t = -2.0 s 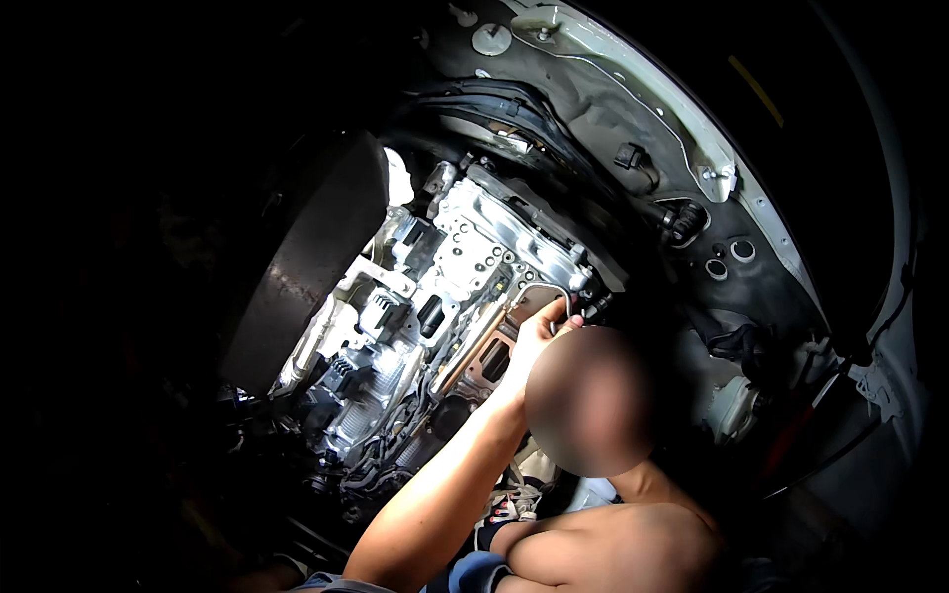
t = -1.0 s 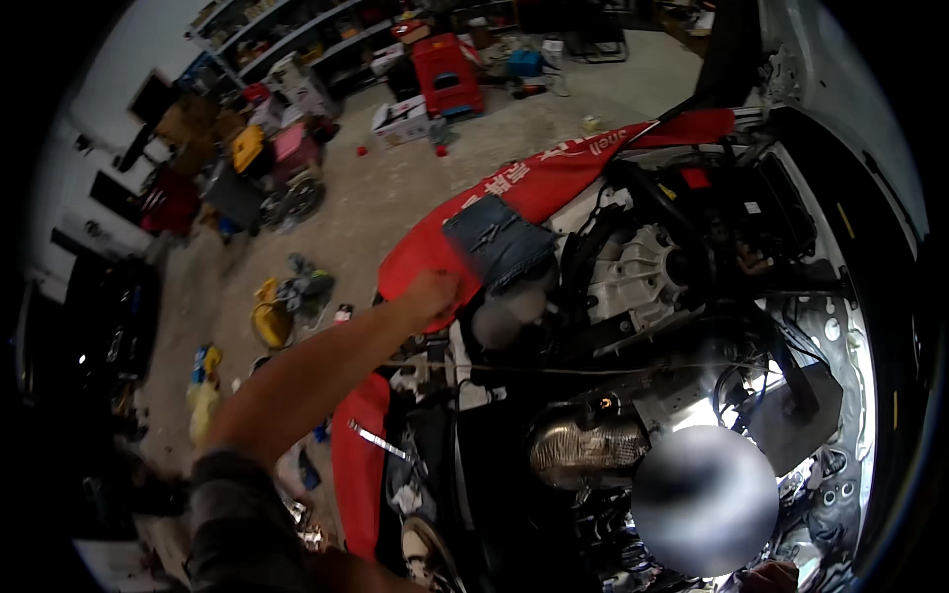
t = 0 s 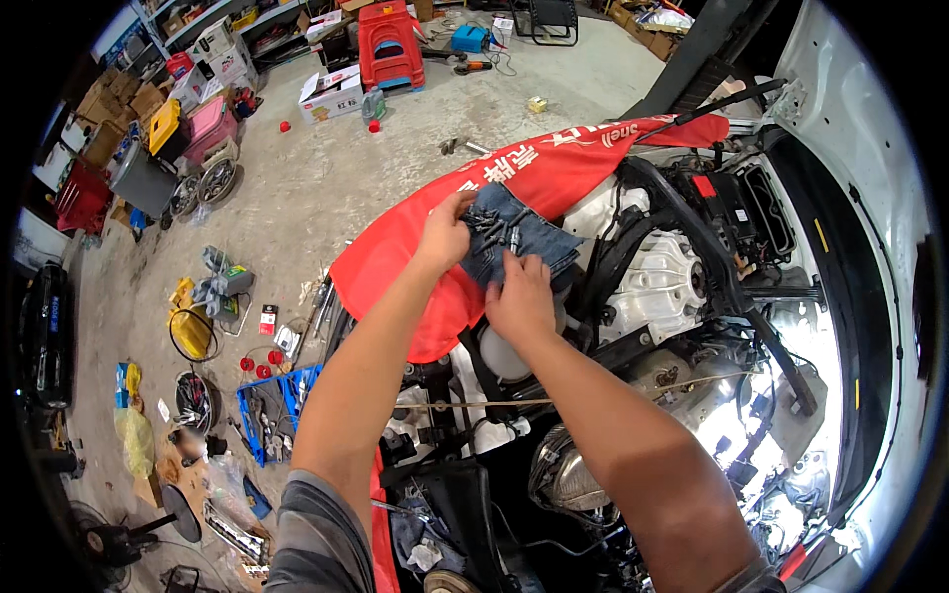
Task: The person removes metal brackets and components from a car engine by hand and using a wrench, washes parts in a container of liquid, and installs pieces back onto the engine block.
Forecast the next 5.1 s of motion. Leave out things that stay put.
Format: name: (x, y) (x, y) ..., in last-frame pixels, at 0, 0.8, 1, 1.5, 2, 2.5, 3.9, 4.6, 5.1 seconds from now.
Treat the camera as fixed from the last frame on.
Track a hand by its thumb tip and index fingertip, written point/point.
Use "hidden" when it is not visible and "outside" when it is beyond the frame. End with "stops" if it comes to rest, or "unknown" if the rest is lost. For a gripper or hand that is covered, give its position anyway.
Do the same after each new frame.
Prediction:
chrome socket extension tool: (513, 242) (495, 258) (495, 258) (495, 258) (495, 258) hidden hidden hidden hidden
silver ring wrench: (405, 513) (405, 513) (405, 513) (392, 511) (627, 517) (759, 480) (749, 465) (740, 468) (744, 474)
left hand: (452, 227)/(470, 191) (360, 399)/(367, 377) (375, 528)/(375, 506) (373, 509)/(379, 498) (633, 585)/(654, 575) (724, 525)/(735, 494) unknown
right hand: (499, 285)/(507, 254) (528, 564)/(519, 547) (502, 570)/(493, 555) (513, 580)/(509, 565) (647, 584)/outside (759, 493)/(752, 497) (741, 480)/(743, 490) (735, 484)/(729, 486) (732, 491)/(731, 492)

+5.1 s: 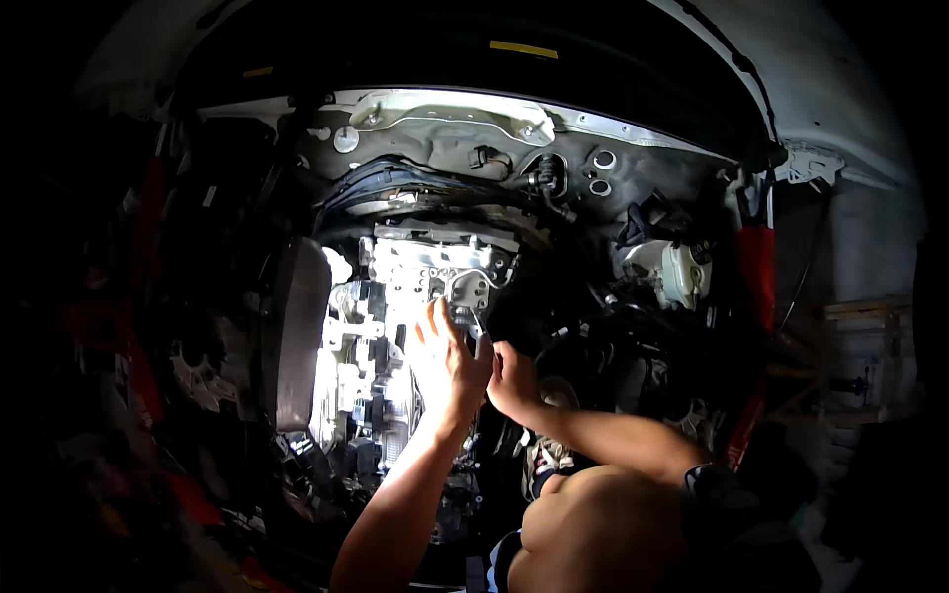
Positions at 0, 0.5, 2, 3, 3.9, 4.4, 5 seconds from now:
silver ring wrench: (480, 325) (487, 359) (469, 277) (471, 281) (471, 263) stops
left hand: (483, 338)/(436, 301) (478, 309)/(431, 274) (452, 321)/(437, 285) (438, 312)/(433, 286) (449, 319)/(446, 299) (444, 323)/(445, 303) (490, 310)/(444, 303)
right hand: (489, 353)/(492, 352) (487, 367)/(492, 370) (480, 289)/(503, 288) (487, 296)/(496, 294) (484, 290)/(496, 289) (487, 297)/(498, 299) (477, 289)/(481, 303)

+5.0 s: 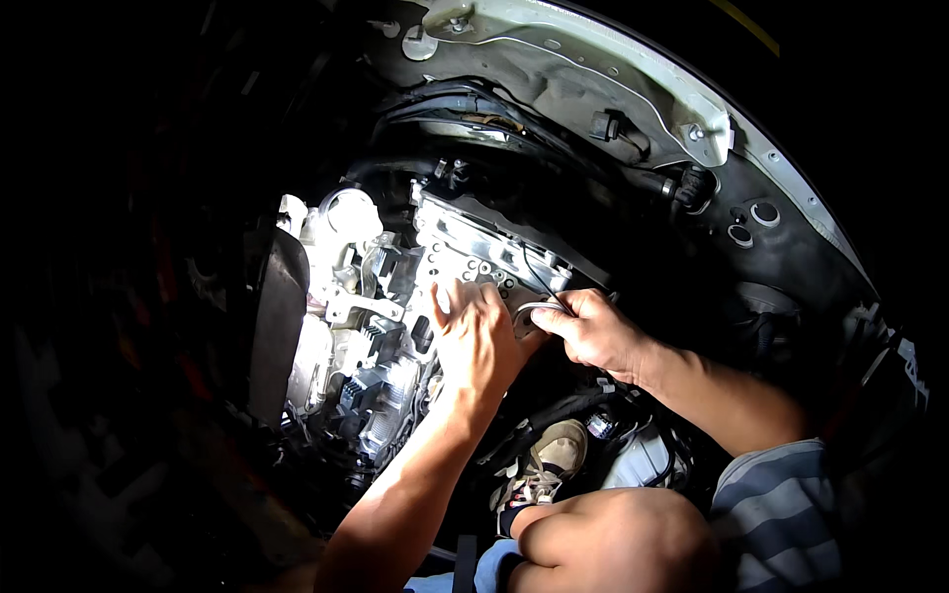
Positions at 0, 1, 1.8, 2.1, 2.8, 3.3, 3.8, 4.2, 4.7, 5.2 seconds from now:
silver ring wrench: (541, 280) (559, 328) (512, 361) (508, 359) (501, 350) (516, 358) (517, 368) (473, 374) (513, 410) (513, 410)
left hand: (544, 331)/(493, 303) (474, 314)/(479, 292) (489, 304)/(492, 287) (483, 301)/(490, 280) (480, 298)/(487, 280) (516, 327)/(491, 278) (504, 319)/(493, 292) (498, 313)/(493, 292) (502, 320)/(501, 299) (492, 314)/(489, 291)
right hand: (535, 314)/(534, 331) (557, 352)/(556, 379) (511, 368)/(495, 374) (502, 356)/(485, 368) (494, 352)/(477, 361) (508, 367)/(510, 373) (512, 380)/(516, 391) (465, 382)/(476, 381) (524, 317)/(512, 285) (541, 313)/(533, 296)

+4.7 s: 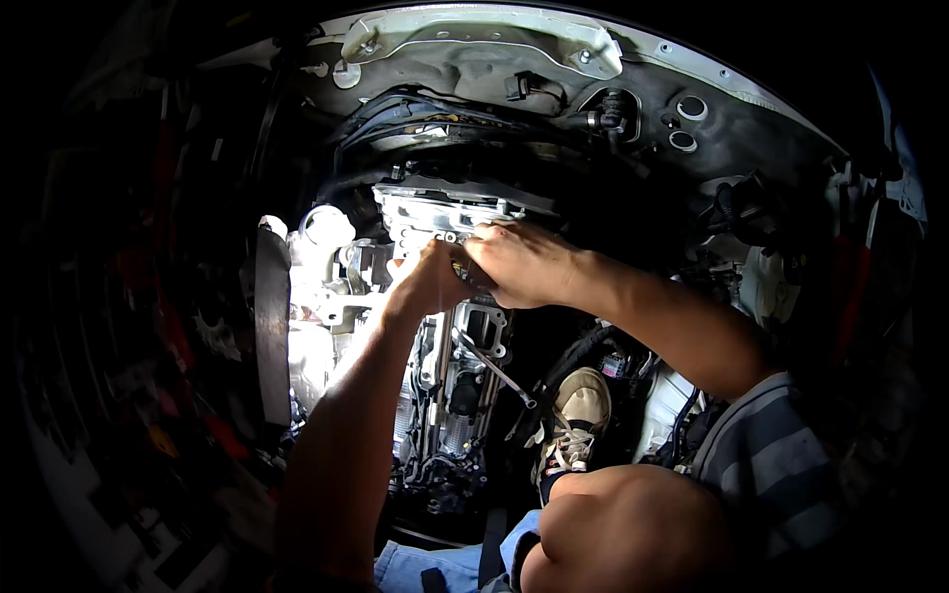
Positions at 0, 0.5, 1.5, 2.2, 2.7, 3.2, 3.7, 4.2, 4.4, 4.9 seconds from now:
left hand: (479, 290)/(474, 272) (471, 291)/(463, 272) (463, 292)/(458, 278) (493, 247)/(465, 227) (483, 232)/(447, 235) (470, 237)/(434, 247) (455, 236)/(436, 254) (473, 319)/(428, 286) (461, 321)/(428, 284) (455, 321)/(438, 273)
right hand: (497, 278)/(477, 254) (511, 270)/(499, 256) (509, 290)/(503, 269) (513, 286)/(500, 277) (503, 284)/(497, 268) (502, 276)/(514, 238) (509, 261)/(517, 237) (489, 257)/(499, 235) (495, 304)/(498, 234) (511, 302)/(506, 240)

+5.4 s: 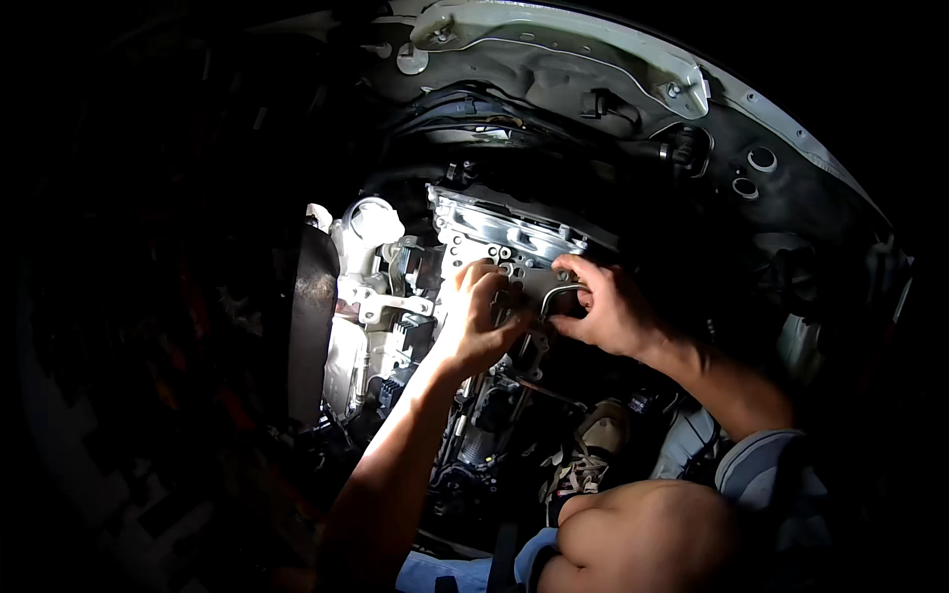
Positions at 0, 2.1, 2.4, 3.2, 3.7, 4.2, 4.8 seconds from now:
flat metal bracket with holes: (531, 294) (204, 318) (208, 307) hidden hidden hidden hidden
left hand: (523, 316)/(504, 281) (204, 305)/(210, 306) (205, 297)/(218, 297) (249, 472)/(246, 463) (483, 357)/(463, 325) (485, 304)/(454, 280) (497, 296)/(455, 275)
right hand: (554, 321)/(557, 263) outside outside/(530, 580) (596, 459)/(608, 418) (468, 253)/(452, 245) (498, 266)/(463, 254) (505, 257)/(453, 247)

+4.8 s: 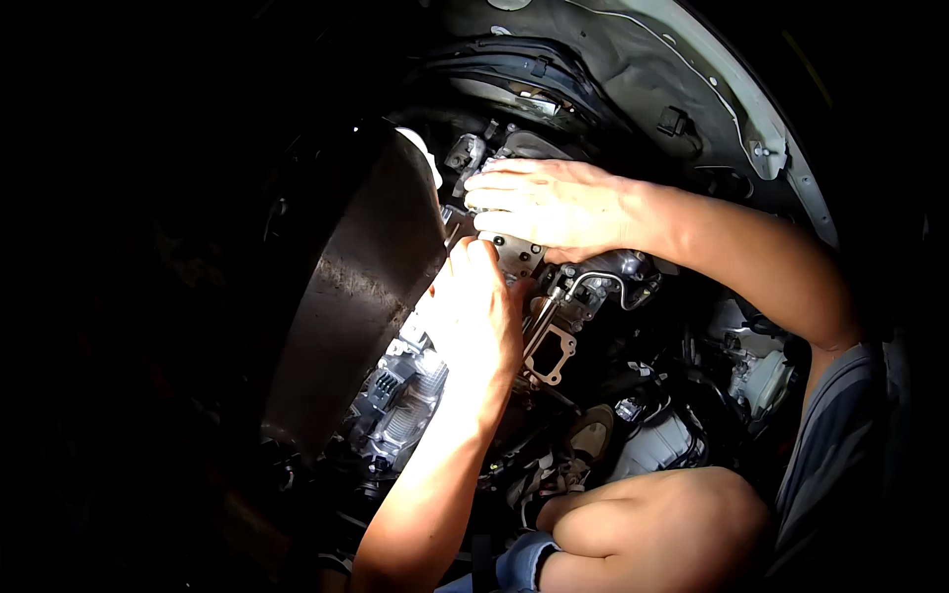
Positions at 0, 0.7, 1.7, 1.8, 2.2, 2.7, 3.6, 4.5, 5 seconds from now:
silver ring wrench: (552, 391) (552, 391) (597, 365) (599, 367) (507, 326) (499, 307) (479, 309) (417, 564) (172, 409)
metal mounting block with holes: (513, 249) (525, 250) (518, 246) (518, 246) (518, 246) (518, 246) (517, 250) (752, 427) (120, 299)
left hand: (528, 286)/(495, 254) (531, 277)/(501, 259) (565, 436)/(556, 411) (571, 431)/(558, 404) (510, 340)/(519, 359) (498, 326)/(494, 307) (466, 333)/(470, 315) (394, 558)/(388, 555) (178, 433)/(177, 427)
right hand: (542, 244)/(490, 219) (548, 248)/(490, 216) (608, 410)/(607, 429) (612, 412)/(609, 436) (517, 347)/(503, 377) (499, 324)/(472, 337) (545, 240)/(489, 217) (723, 523)/(762, 310) (134, 323)/(111, 272)

